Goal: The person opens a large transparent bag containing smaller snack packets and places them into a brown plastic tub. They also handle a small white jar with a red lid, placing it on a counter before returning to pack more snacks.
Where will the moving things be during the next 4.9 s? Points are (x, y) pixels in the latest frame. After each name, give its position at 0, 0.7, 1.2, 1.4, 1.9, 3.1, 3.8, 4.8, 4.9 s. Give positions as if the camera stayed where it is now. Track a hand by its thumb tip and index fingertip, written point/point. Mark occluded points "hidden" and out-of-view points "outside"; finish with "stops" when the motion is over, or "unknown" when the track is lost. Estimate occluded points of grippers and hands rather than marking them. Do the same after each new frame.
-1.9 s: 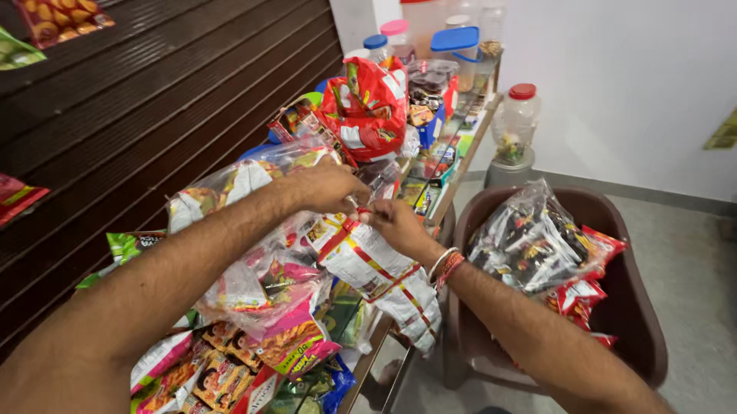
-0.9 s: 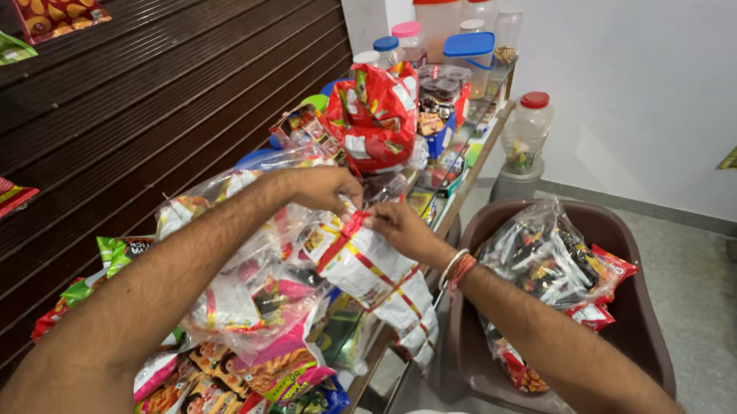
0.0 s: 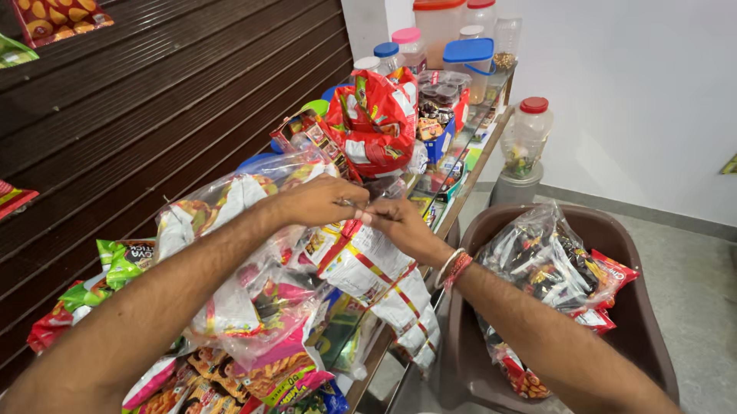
strip of white and red snack packets: (380, 279) (373, 270) (374, 276) (373, 274) (373, 281) (377, 293) (379, 299) stops
left hand: (362, 216)/(356, 208) (339, 212)/(343, 194) (335, 212)/(345, 197) (338, 210)/(347, 192) (332, 229)/(348, 206) (338, 231)/(346, 215) (333, 231)/(352, 220) (333, 224)/(341, 219) (333, 222)/(337, 222)
right hand: (360, 217)/(370, 224) (354, 202)/(352, 209) (341, 222)/(347, 219) (347, 215)/(349, 216) (344, 227)/(350, 225) (345, 231)/(343, 231) (337, 243)/(339, 236) (338, 236)/(343, 232) (338, 234)/(342, 232)

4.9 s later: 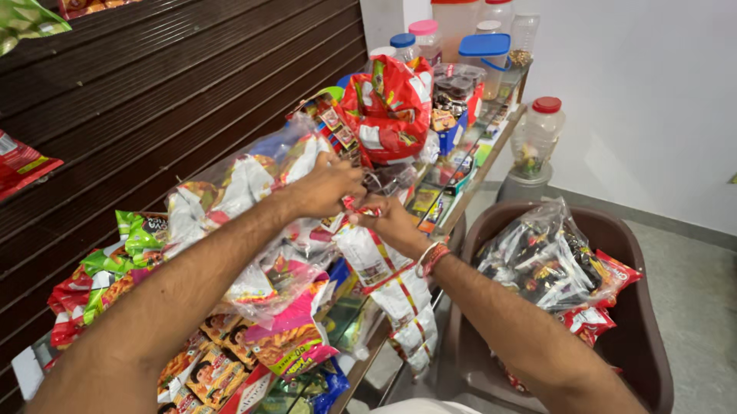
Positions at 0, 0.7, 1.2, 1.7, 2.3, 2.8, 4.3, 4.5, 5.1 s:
strip of white and red snack packets: (389, 283) (388, 286) (390, 280) (391, 280) (394, 273) (391, 280) (404, 277) stops
left hand: (346, 208)/(350, 207) (349, 219)/(358, 208) (359, 219)/(359, 211) (351, 212)/(353, 206) (354, 209)/(359, 207) (348, 206)/(351, 200) (342, 190)/(343, 182) stops
right hand: (351, 219)/(354, 218) (350, 226)/(353, 219) (354, 218)/(353, 214) (356, 216)/(356, 210) (362, 215)/(360, 215) (367, 212)/(365, 215) (382, 206)/(386, 206) stops

